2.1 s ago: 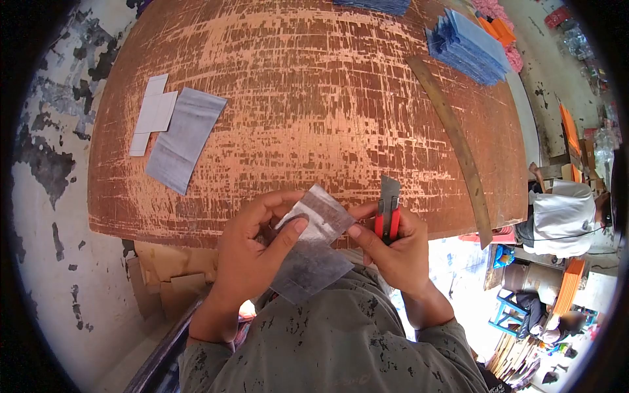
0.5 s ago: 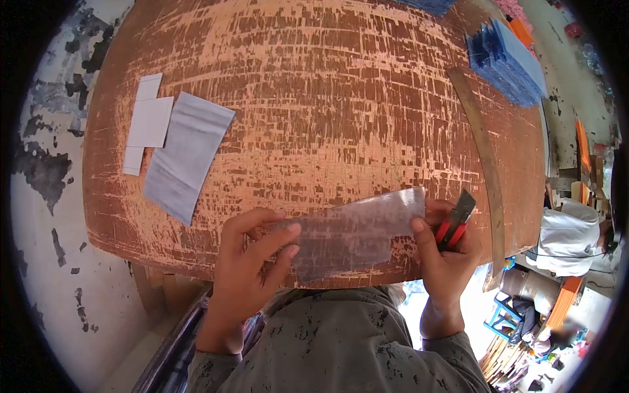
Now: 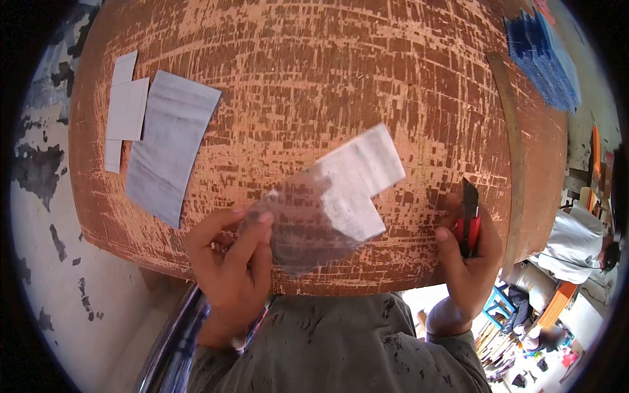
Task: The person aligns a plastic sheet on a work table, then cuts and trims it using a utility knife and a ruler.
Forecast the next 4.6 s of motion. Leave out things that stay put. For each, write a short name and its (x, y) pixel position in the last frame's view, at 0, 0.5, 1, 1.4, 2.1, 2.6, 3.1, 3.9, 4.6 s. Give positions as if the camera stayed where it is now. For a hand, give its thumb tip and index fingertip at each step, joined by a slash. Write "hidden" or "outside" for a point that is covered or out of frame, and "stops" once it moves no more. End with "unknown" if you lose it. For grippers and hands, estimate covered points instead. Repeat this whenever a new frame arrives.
clear notched plastic sheet: (324, 204) (318, 187) (334, 166) stops
red utility knife: (468, 224) (416, 260) (392, 258) (375, 246) (374, 243) (373, 243) (389, 250) (428, 246) (531, 224)
left hand: (261, 234)/(267, 217) (291, 257)/(263, 211) (331, 249)/(301, 196) (324, 247)/(293, 186) (326, 246)/(294, 186) (325, 246)/(298, 187) (303, 238)/(305, 190) (315, 243)/(305, 188) (323, 247)/(304, 188)
right hand: (439, 233)/(456, 200) (407, 271)/(404, 229) (389, 271)/(393, 244) (375, 259)/(387, 246) (374, 256)/(384, 241) (375, 257)/(381, 239) (389, 263)/(401, 256) (413, 244)/(424, 229) (515, 210)/(528, 207)

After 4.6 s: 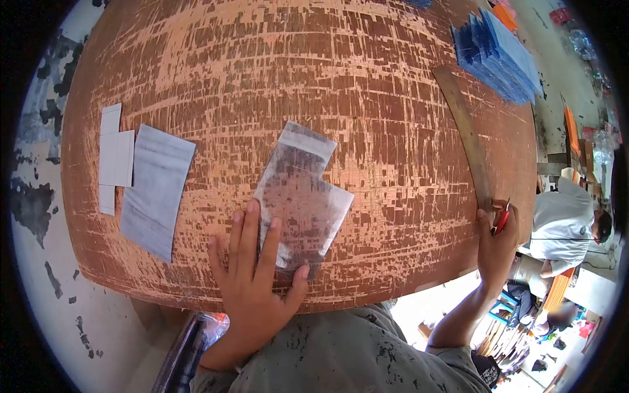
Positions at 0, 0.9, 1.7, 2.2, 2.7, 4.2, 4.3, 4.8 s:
clear notched plastic sheet: (300, 199) (300, 200) (282, 193) stops
red utility knife: (501, 219) (516, 212) (454, 256) (446, 272) (433, 279) (344, 253) (337, 249) (335, 247)
brownish metal ruler: (473, 152) (479, 171) (357, 271) (357, 262) (355, 259) (351, 256) stops
left hand: (296, 270)/(272, 220) (299, 276)/(278, 233) (312, 301)/(289, 267) (309, 293)/(304, 261) (305, 291)/(303, 261) (314, 294)/(310, 263) (315, 293)/(310, 263) unknown
right hand: (482, 210)/(496, 204) (486, 216)/(496, 209) (419, 266)/(430, 247) (411, 271)/(440, 260) (397, 287)/(433, 269) (361, 269)/(355, 246) (353, 264)/(349, 239) (355, 263)/(344, 234)

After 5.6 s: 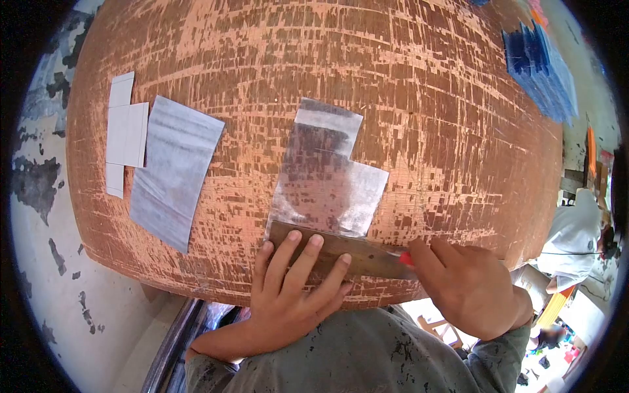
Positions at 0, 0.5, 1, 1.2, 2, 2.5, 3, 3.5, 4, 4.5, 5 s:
red utility knife: (405, 258) (403, 255) (408, 260) (408, 258) (412, 258) (412, 255) (411, 254) (374, 252) (371, 251) (407, 256) (379, 251)
right hand: (425, 279)/(420, 255) (396, 282)/(407, 249) (395, 284)/(403, 241) (397, 282)/(405, 240) (392, 281)/(402, 240) (393, 278)/(401, 237) (394, 278)/(401, 237) (372, 265)/(389, 247) (377, 263)/(393, 251) (412, 267)/(425, 260) (390, 264)/(397, 249)

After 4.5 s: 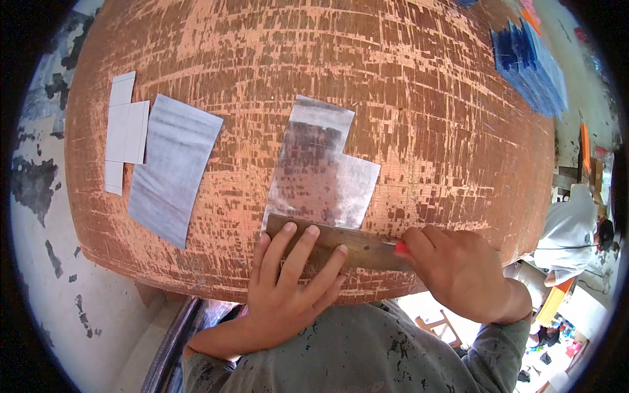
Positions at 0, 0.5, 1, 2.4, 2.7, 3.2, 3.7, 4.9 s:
clear notched plastic sheet: (317, 174) (317, 174) (317, 174) (317, 174) (317, 174) (313, 179) (292, 189) (301, 182)
red utility knife: (401, 248) (373, 242) (366, 239) (431, 261) (430, 262) (437, 263) (493, 243) (458, 251)
brownish metal ruler: (381, 253) (381, 252) (381, 251) (388, 257) (392, 259) (389, 267) (425, 231) (405, 233)
left hand: (332, 279)/(340, 252) (331, 280)/(339, 254) (335, 278)/(338, 253) (329, 279)/(328, 252) (327, 273)/(302, 230) (284, 258)/(281, 207) (309, 251)/(295, 210) (363, 272)/(345, 222)
right hand: (406, 258)/(419, 251) (384, 255)/(391, 240) (375, 252)/(386, 236) (403, 283)/(424, 254) (406, 285)/(422, 251) (417, 288)/(431, 255) (461, 255)/(473, 243) (430, 265)/(450, 242)

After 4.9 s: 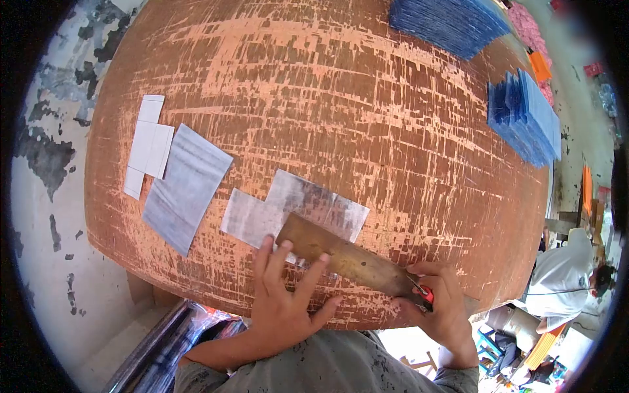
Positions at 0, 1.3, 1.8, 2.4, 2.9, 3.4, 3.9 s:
red utility knife: (425, 293) (433, 292) (434, 292) (432, 293) (432, 291) (429, 276) (360, 248)
left hand: (336, 301)/(323, 256) (337, 301)/(332, 263) stops
right hand: (399, 303)/(417, 284) (403, 300)/(426, 283) (401, 300)/(426, 284) (401, 301)/(424, 285) (401, 301)/(422, 282) (414, 286)/(421, 261) (363, 260)/(373, 251)

